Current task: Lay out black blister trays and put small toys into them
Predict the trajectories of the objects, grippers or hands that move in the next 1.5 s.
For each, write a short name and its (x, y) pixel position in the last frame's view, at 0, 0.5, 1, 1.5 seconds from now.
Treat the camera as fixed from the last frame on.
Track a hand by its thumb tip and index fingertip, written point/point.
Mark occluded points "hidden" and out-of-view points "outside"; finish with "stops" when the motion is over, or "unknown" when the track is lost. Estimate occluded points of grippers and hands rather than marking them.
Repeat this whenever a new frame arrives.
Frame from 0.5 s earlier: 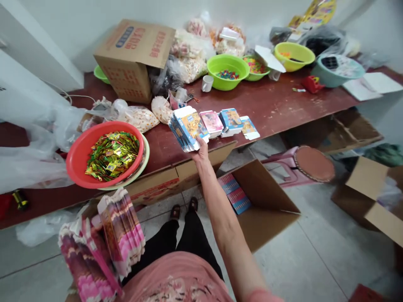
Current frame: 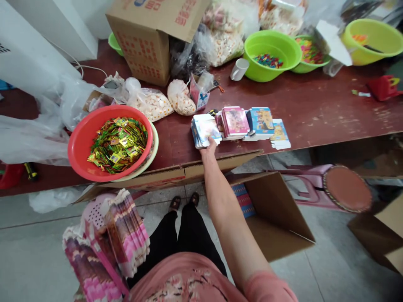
stack of flat pink cartons: hidden (152, 201) (176, 204) (192, 211)
stack of flat pink cartons: hidden (126, 225) (149, 217) (151, 216)

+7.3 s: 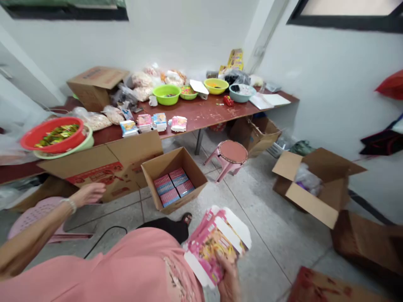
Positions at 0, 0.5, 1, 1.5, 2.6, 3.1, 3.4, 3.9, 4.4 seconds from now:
stack of flat pink cartons: (216, 245) (238, 198) (261, 176) (254, 170) (202, 118) (194, 118) (194, 118) (195, 118) (199, 115)
left hand: (134, 176)/(127, 182) (236, 195)/(235, 182) (263, 175)/(253, 167) (259, 159)/(249, 159) (189, 130)/(181, 122) (185, 128)/(177, 122) (187, 124)/(179, 119) (198, 117)/(186, 117) (201, 113)/(194, 117)
right hand: (218, 244)/(224, 227) (238, 200)/(237, 192) (271, 164)/(266, 158) (261, 159)/(252, 156) (202, 117)/(203, 118) (209, 123)/(210, 121) (209, 125)/(211, 122) (209, 125)/(210, 123) (206, 124)/(204, 124)

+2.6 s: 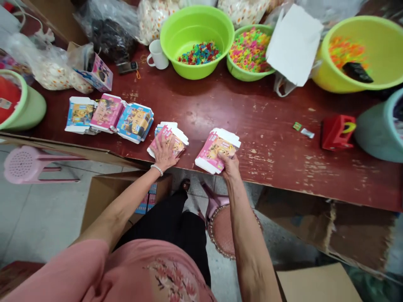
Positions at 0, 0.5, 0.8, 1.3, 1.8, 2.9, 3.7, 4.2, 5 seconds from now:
stack of flat pink cartons: (217, 151) (207, 136) (207, 136) (209, 138) (220, 137) (215, 144) (218, 149) (220, 154) (238, 167)
left hand: (179, 159)/(173, 137) (176, 151)/(167, 132) (180, 149)/(171, 129) (216, 139)/(196, 123) (225, 140)/(211, 134) (213, 147)/(207, 143) (218, 151)/(213, 145) (218, 159)/(215, 147) (230, 173)/(230, 161)
right hand: (216, 153)/(223, 149) (232, 160)/(242, 155) (232, 162)/(242, 157) (231, 163)/(239, 157) (221, 162)/(223, 153) (224, 160)/(223, 147) (222, 160)/(221, 147) (235, 159)/(233, 144) (246, 169)/(246, 161)

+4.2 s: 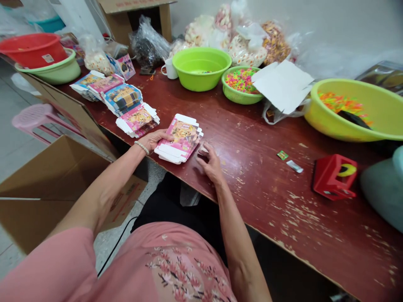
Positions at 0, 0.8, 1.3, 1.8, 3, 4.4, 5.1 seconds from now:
stack of flat pink cartons: (180, 138) (192, 157) (193, 140) (180, 149) (135, 109) (132, 114) (132, 114)
left hand: (176, 142)/(180, 135) (183, 163)/(187, 149) (177, 144)/(170, 131) (173, 147)/(179, 149) (133, 101)/(127, 95) (176, 152)/(173, 135) unknown
right hand: (197, 157)/(203, 143) (203, 167)/(206, 158) (196, 153)/(203, 147) (170, 166)/(191, 141) (203, 164)/(203, 160) (203, 163)/(203, 160) (234, 181)/(233, 175)

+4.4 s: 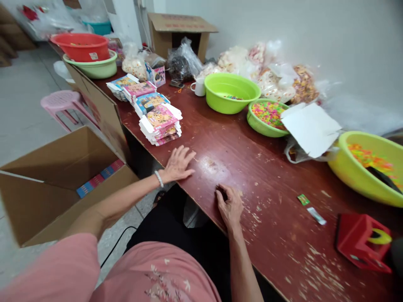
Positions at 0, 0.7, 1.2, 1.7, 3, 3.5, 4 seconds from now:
black blister tray: hidden outside outside outside (279, 209) (268, 179) (243, 141)
stack of black blister trays: hidden outside outside outside (281, 211) (270, 180) hidden
right hand: (219, 190)/(219, 185) (251, 218)/(250, 211) outside outside unknown

